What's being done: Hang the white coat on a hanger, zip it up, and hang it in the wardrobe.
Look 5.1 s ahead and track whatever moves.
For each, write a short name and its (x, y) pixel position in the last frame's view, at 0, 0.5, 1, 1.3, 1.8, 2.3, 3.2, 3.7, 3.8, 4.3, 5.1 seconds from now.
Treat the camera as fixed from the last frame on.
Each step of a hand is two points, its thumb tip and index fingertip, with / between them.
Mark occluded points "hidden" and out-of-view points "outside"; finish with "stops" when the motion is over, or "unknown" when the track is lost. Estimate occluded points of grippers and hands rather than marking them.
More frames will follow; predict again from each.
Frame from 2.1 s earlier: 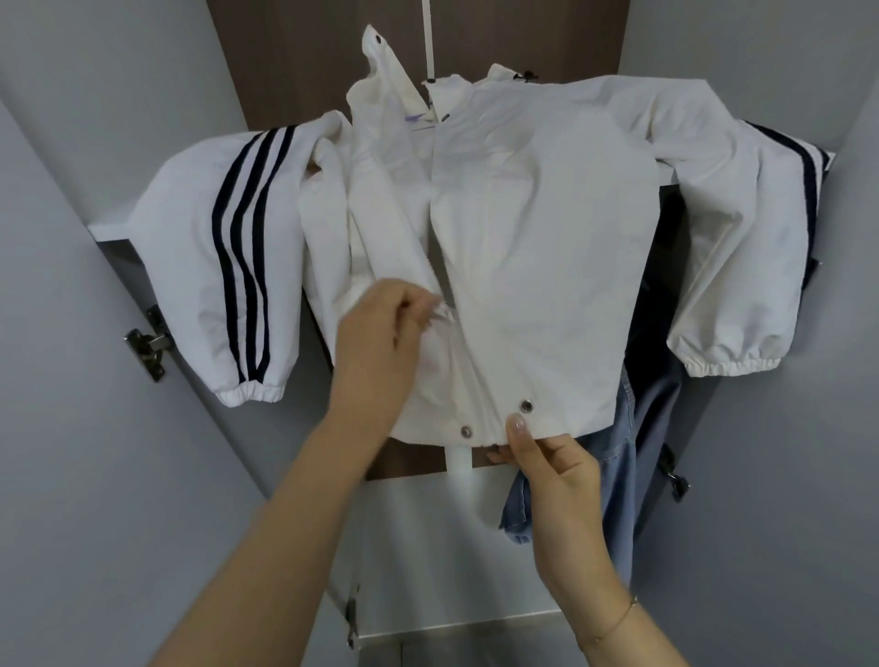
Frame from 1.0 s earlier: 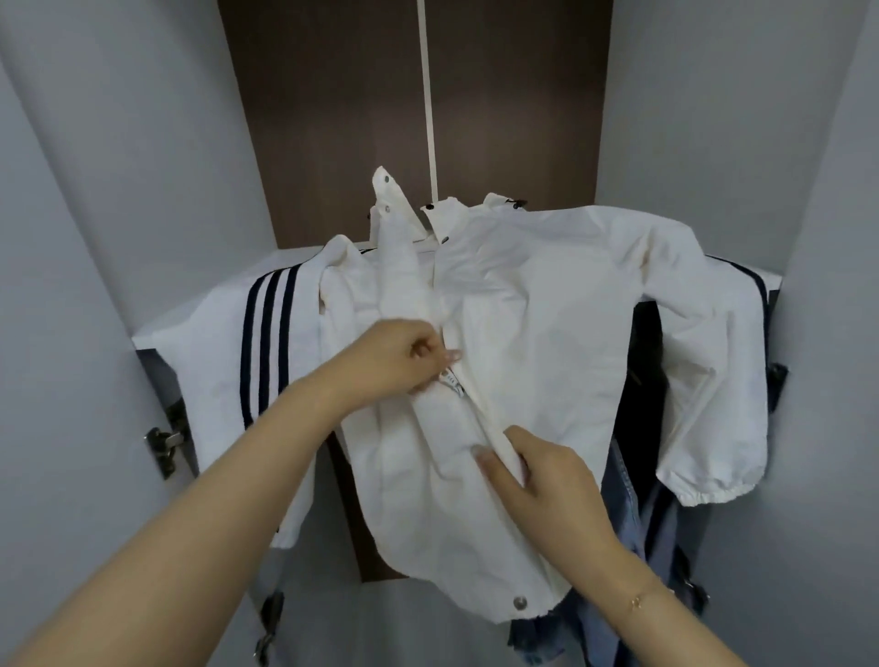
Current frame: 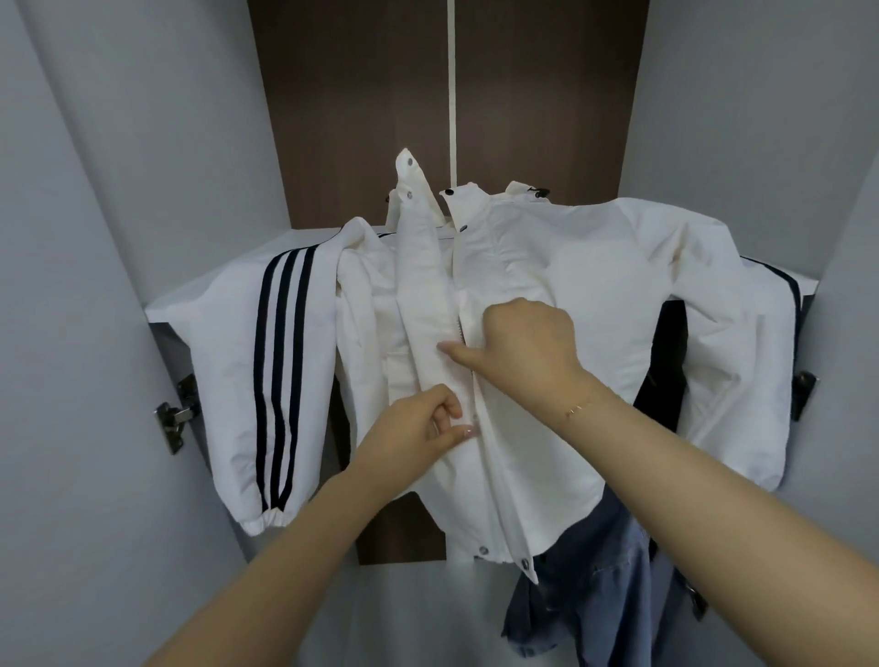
white jacket with black stripes: (474, 364) (471, 359) (489, 376) (494, 380) (488, 367) (488, 372) (479, 369) (470, 374) (475, 373) (474, 369) (478, 392)
left hand: (477, 428)/(459, 423) (496, 414)/(477, 382) (496, 377)/(494, 384) (512, 340)/(496, 361) (459, 257)/(452, 286) (483, 279)/(473, 300) (473, 294)/(466, 314) (466, 284)/(459, 307) (468, 286)/(460, 310) (473, 253)/(466, 276) (433, 201)/(431, 230)
right hand: (446, 334)/(504, 347) (513, 310)/(538, 348) (581, 321)/(565, 340) (512, 371)/(555, 407) (482, 324)/(517, 332) (518, 350)/(557, 388) (476, 242)/(501, 233) (514, 240)/(513, 234) (534, 256)/(533, 243) (473, 323)/(507, 347) (474, 352)/(507, 363)

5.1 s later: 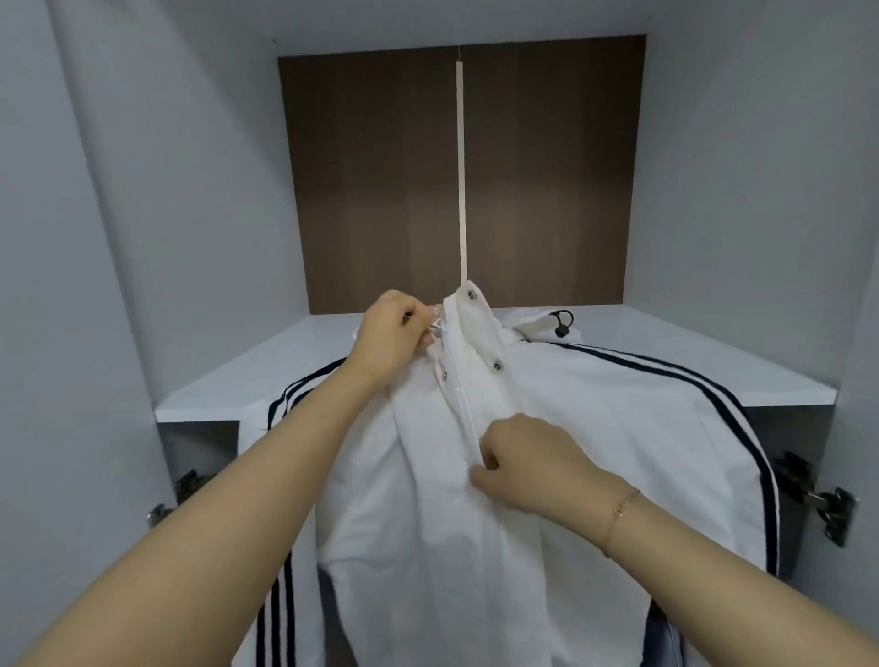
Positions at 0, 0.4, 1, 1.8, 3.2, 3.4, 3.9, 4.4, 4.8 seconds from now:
white jacket with black stripes: (474, 502) (464, 500) (455, 499) outside outside outside outside (540, 589) (560, 584)
purple hanger: (443, 337) (443, 337) (443, 337) (545, 565) outside outside (531, 591) (570, 452) (572, 456)
left hand: (432, 306)/(430, 332) (420, 290)/(424, 317) (382, 353)/(372, 345) (446, 592)/(416, 604) outside outside (477, 565)/(490, 577) (521, 535)/(526, 513) (523, 576)/(525, 549)
right hand: (470, 457)/(503, 471) (466, 384)/(490, 403) (472, 402)/(457, 380) (523, 494)/(561, 527) outside outside outside (571, 503)/(579, 518) (590, 581)/(604, 536)

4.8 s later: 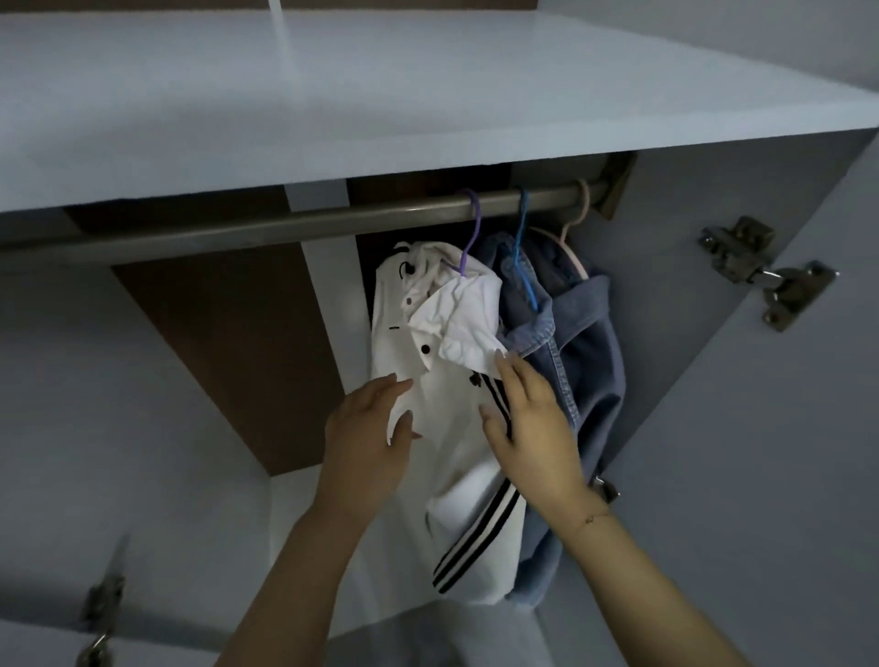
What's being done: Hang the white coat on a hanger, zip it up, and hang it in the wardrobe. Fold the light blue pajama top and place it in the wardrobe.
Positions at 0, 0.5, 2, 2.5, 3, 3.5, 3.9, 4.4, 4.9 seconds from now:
left hand: (404, 417)/(406, 384) outside/(543, 576) unknown
right hand: (485, 406)/(502, 353) outside unknown

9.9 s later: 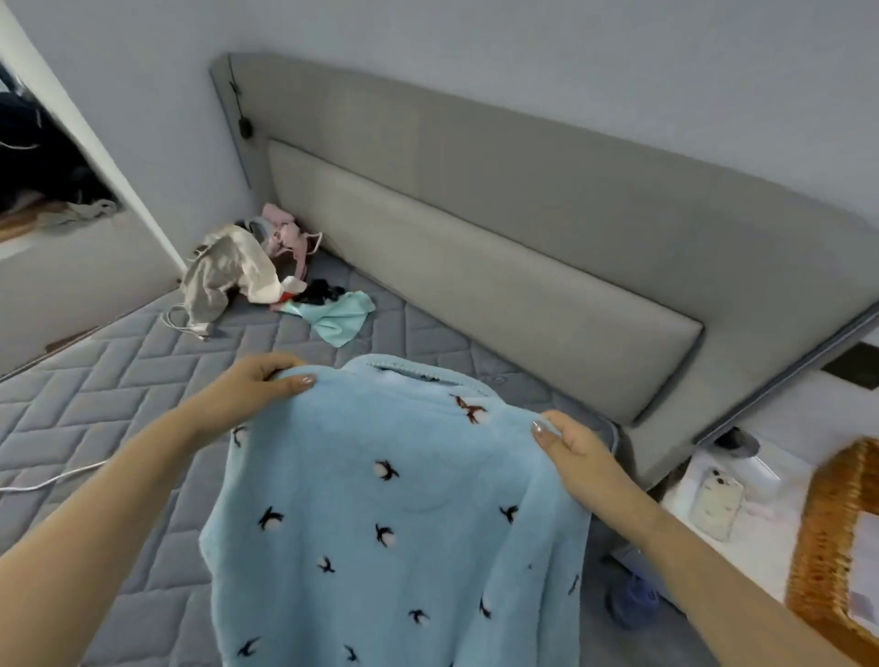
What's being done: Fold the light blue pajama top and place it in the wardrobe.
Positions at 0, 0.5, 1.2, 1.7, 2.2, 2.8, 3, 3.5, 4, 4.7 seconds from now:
light blue pajama top: (398, 536) (460, 474) (433, 514) (393, 497) (403, 502) (378, 533) (381, 539) (373, 552) (394, 549) (409, 555)
left hand: (314, 378)/(315, 387) (434, 382)/(431, 384) (313, 496)/(280, 504) (261, 464)/(252, 459) (300, 621)/(291, 629) (221, 662)/outside outside outside outside outside
right hand: (532, 422)/(525, 444) (532, 407)/(532, 416) (415, 442)/(402, 437) (359, 414)/(358, 414) (368, 555)/(356, 547) outside outside outside (511, 646)/(513, 639) (586, 589)/(583, 581)

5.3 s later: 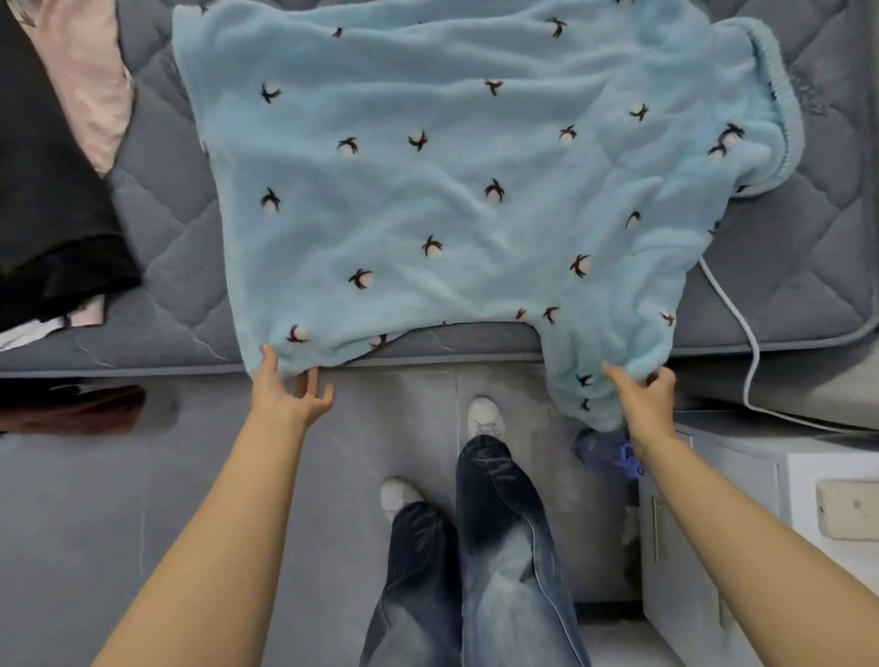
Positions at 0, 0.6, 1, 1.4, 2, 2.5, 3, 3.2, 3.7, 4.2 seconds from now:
light blue pajama top: (481, 165) (493, 171) (490, 179) (510, 160) (487, 109) (477, 113) (492, 81) (509, 60) (509, 61) (505, 49)
left hand: (276, 330)/(298, 352) (235, 321)/(245, 298) (298, 346)/(307, 347) (261, 338)/(245, 345) (280, 178)/(275, 188) (264, 229)/(253, 254) (625, 267)/(595, 267) (645, 270)/(631, 270) (301, 84)/(343, 80) outside
right hand: (603, 367)/(635, 369) (680, 356)/(682, 352) (652, 347)/(650, 349) (755, 279)/(750, 281) (627, 98)/(621, 115) (645, 234)/(653, 232) (658, 137)/(626, 159) (649, 66)/(611, 88) (559, 125)/(548, 141) (591, 74)/(567, 89)

